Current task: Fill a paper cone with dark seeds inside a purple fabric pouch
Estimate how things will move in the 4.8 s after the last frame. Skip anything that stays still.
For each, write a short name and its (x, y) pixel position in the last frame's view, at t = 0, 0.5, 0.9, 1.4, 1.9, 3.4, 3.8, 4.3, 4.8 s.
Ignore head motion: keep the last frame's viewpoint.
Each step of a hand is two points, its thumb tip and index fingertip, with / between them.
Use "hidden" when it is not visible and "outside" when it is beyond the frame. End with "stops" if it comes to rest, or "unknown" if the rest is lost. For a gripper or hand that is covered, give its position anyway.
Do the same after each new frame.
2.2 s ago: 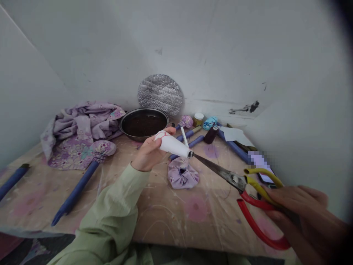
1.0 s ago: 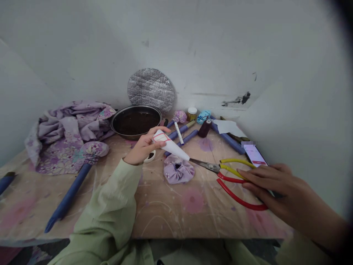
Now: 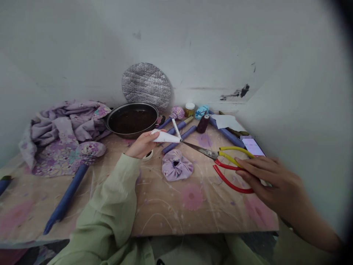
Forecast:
white paper cone with red markings: (165, 137) (166, 142) (163, 147) (162, 141) (161, 144) (175, 166) (171, 160) (173, 155) (177, 165)
scissors with red and yellow handles: (220, 159) (212, 159) (207, 165) (213, 158) stops
left hand: (161, 134)/(166, 133) (165, 139)/(166, 140) (162, 143)/(162, 145) (159, 137)/(160, 138) (157, 138)/(162, 138) (184, 175)/(186, 154) (180, 167)/(182, 149) (180, 163)/(180, 147) (181, 163)/(182, 160)
right hand: (239, 171)/(232, 163) (227, 166)/(221, 160) (221, 168)/(214, 165) (223, 164)/(220, 158) (221, 165)/(217, 161) (173, 157)/(170, 143) (195, 156)/(194, 136) (182, 174)/(174, 160) (177, 173)/(181, 175)

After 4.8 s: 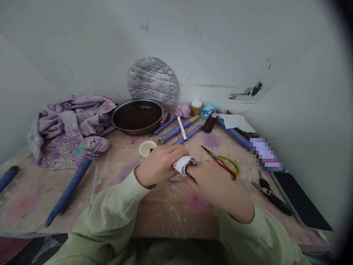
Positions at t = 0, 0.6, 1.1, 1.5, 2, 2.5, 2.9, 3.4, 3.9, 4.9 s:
white paper cone with red markings: (183, 164) (179, 163) (172, 165) (169, 167) (180, 162) (178, 161) (177, 161) (181, 169) (181, 175) (178, 146)
left hand: (187, 163)/(188, 159) (188, 165)/(187, 163) (188, 167)/(186, 162) (188, 166)/(183, 163) (188, 164)/(187, 159) (186, 172)/(182, 169) (184, 169)/(180, 166) (185, 178)/(185, 174) (187, 189)/(187, 182) (162, 130)/(163, 126)
right hand: (182, 173)/(186, 176) (183, 179)/(178, 164) (202, 174)/(195, 159) (202, 173)/(195, 160) (186, 173)/(181, 163) (188, 170)/(176, 175) (180, 173)/(175, 169) (181, 185)/(183, 183) (181, 198)/(186, 193) (191, 156)/(174, 146)

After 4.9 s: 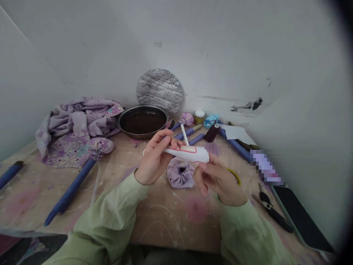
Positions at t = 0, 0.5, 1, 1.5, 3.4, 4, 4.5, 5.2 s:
white paper cone with red markings: (185, 153) (180, 153) (179, 164) (176, 170) (182, 202) (187, 206) (161, 162) (187, 171)
left hand: (171, 137)/(172, 134) (161, 133)/(161, 131) (162, 136)/(163, 133) (164, 135)/(166, 137) (204, 206)/(219, 213) (205, 211)/(221, 213) (145, 149)/(163, 150) (175, 147)/(190, 152)
right hand: (197, 164)/(180, 153) (193, 163)/(195, 162) (175, 204)/(178, 209) (171, 192)/(172, 195) unknown

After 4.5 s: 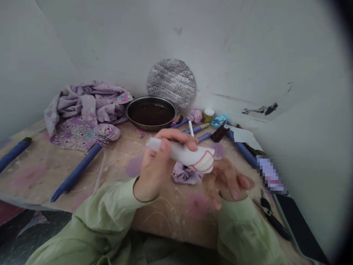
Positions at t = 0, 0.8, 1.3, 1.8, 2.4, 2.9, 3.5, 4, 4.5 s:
white paper cone with red markings: (185, 154) (199, 167) (212, 167) (203, 169) (198, 162) (197, 159) (201, 166) (199, 170) (206, 175)
left hand: (170, 139)/(187, 142) (186, 142)/(204, 149) (198, 157)/(204, 135) (204, 174)/(206, 161) (198, 169)/(204, 163) (199, 169)/(204, 163) (200, 175)/(210, 166) (200, 178)/(203, 167) unknown
right hand: (195, 189)/(217, 197) (195, 172)/(203, 150) (203, 171)/(208, 153) (199, 178)/(202, 152) (274, 157)/(264, 159) (300, 168)/(286, 170) (211, 168)/(209, 159) (211, 163)/(206, 169) (226, 165)/(207, 166)

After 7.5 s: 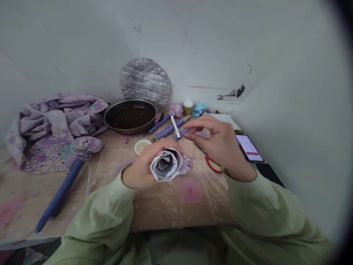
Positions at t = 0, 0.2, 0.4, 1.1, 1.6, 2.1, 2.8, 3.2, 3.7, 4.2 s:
white paper cone with red markings: (166, 165) (163, 157) (139, 127) (153, 126) (167, 130) (173, 135) (177, 138) (177, 139) (177, 137) (172, 135)
left hand: (181, 174)/(180, 155) (176, 166)/(174, 149) (152, 129)/(152, 123) (148, 118)/(151, 119) (166, 137)/(165, 134) (167, 134)/(174, 127) (170, 133)/(180, 127) (172, 134)/(179, 131) (171, 134)/(178, 131) (168, 131)/(174, 131)
right hand: (184, 134)/(182, 130) (175, 130)/(173, 134) (177, 132)/(172, 134) (171, 142)/(172, 130) (190, 134)/(188, 127) (194, 140)/(199, 130) (205, 142)/(201, 139) (204, 141)/(201, 145) (207, 142)/(203, 145) (207, 139)/(202, 138)

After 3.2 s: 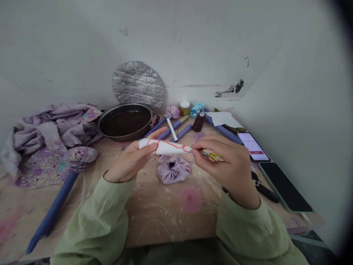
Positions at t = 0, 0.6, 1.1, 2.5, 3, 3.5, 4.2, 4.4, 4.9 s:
white paper cone with red markings: (165, 147) (166, 146) (161, 143) (162, 143) (165, 145) (168, 165) (175, 158) (173, 160) (170, 161)
left hand: (160, 143)/(169, 137) (160, 142)/(168, 137) (156, 138)/(163, 138) (156, 142)/(163, 139) (158, 143)/(164, 142) (176, 171)/(171, 141) (175, 163)/(175, 154) (176, 164)/(176, 152) (177, 169)/(178, 158)
right hand: (195, 149)/(191, 153) (199, 149)/(195, 153) (198, 145)/(193, 145) (195, 146)/(193, 149) (199, 148)/(198, 153) (189, 160)/(185, 166) (185, 161)/(183, 162) (183, 162)/(180, 166) (192, 160)/(189, 161)

